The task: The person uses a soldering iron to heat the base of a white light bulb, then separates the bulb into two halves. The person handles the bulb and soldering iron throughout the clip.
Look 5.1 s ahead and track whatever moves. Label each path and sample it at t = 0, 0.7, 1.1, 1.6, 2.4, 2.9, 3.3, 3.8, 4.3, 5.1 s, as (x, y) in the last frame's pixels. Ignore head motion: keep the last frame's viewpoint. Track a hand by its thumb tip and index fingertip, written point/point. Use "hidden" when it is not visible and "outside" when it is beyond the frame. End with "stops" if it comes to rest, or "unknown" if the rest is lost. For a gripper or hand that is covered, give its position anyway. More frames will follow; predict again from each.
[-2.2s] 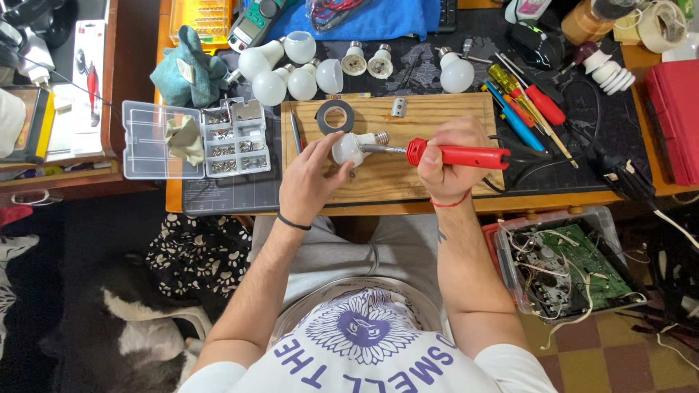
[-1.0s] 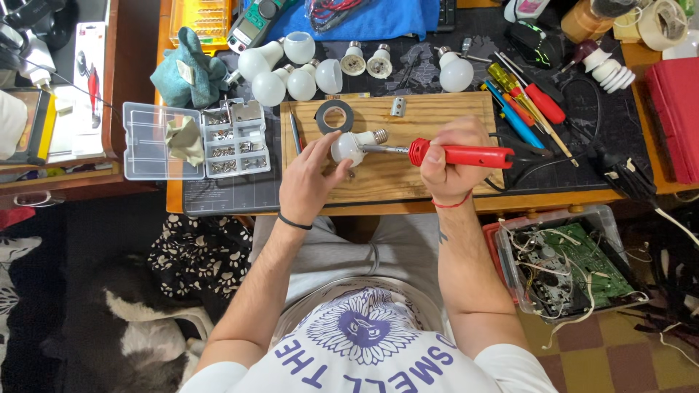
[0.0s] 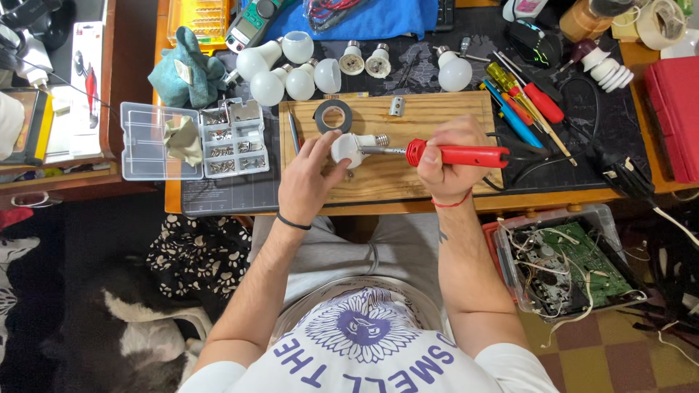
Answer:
red-handled soldering iron: (423, 154) (425, 154) (462, 143) (478, 119) (473, 126) (505, 108) (494, 121) (479, 126) (474, 128) (471, 132)
frosted white bulb dome: (344, 151) (344, 152) (343, 150) (338, 150) (329, 152) (332, 153) (336, 153) stops
left hand: (348, 161)/(338, 133) (353, 169)/(341, 139) (351, 167)/(335, 137) (347, 169)/(334, 135) (339, 170)/(322, 136) (345, 169)/(322, 140) (345, 171)/(331, 138) (344, 176)/(335, 140) (346, 176)/(334, 135) (360, 189)/(336, 146)
right hand: (426, 148)/(432, 144) (429, 146)/(433, 142) (480, 138)/(476, 135) (501, 112)/(491, 117) (493, 130)/(491, 124) (528, 115)/(529, 104) (512, 125)/(515, 118) (495, 130)/(502, 123) (487, 135)/(495, 127) (483, 139)/(491, 132)

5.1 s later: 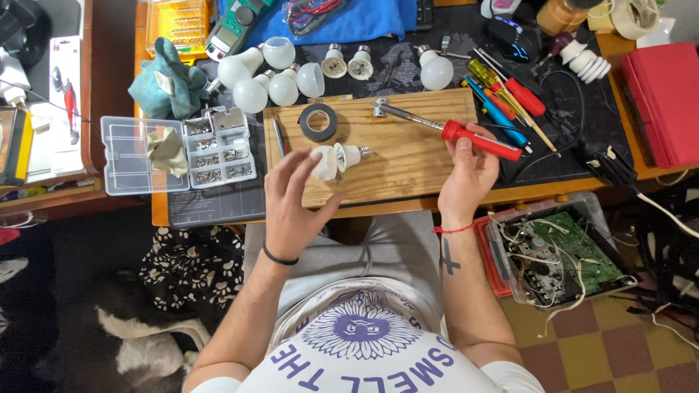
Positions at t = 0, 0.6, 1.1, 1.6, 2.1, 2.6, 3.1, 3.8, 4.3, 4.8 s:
red-handled soldering iron: (451, 131) (443, 147) (434, 142) stops
left hand: (345, 193)/(318, 152) (435, 167)/(457, 158) (434, 155)/(453, 149) (432, 157)/(454, 150) (432, 168)/(450, 161) (416, 187)/(423, 179) (414, 194)/(418, 188) (416, 195)/(418, 188) (410, 194)/(415, 189) (381, 188)/(385, 181)
right hand: (464, 137)/(471, 130) (444, 160)/(454, 148) (466, 187)/(480, 167) (446, 168)/(461, 156) (447, 168)/(451, 153) (448, 152)/(457, 141) (452, 150)/(457, 141) (446, 153)/(455, 134) (437, 153)/(451, 130) (379, 164)/(378, 142)

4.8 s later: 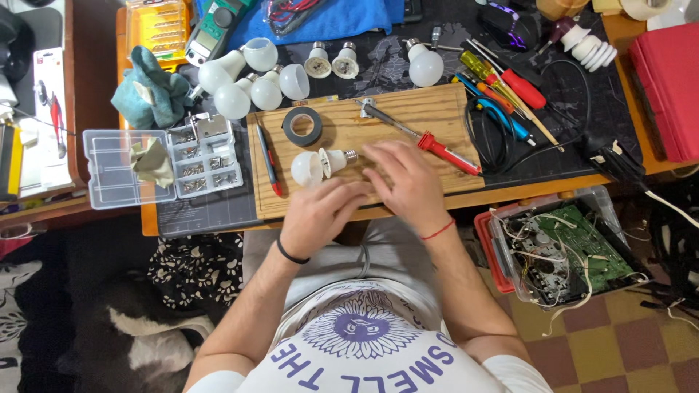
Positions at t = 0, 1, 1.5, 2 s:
frosted white bulb dome: (307, 168) (295, 168) (290, 171) (276, 162)
left hand: (366, 196)/(369, 190) (300, 187)/(290, 156) (297, 189)/(285, 157) (281, 182)/(264, 148)
right hand: (366, 169)/(363, 147) (342, 169)/(338, 159) (333, 174)/(330, 151) (333, 174)/(336, 148)

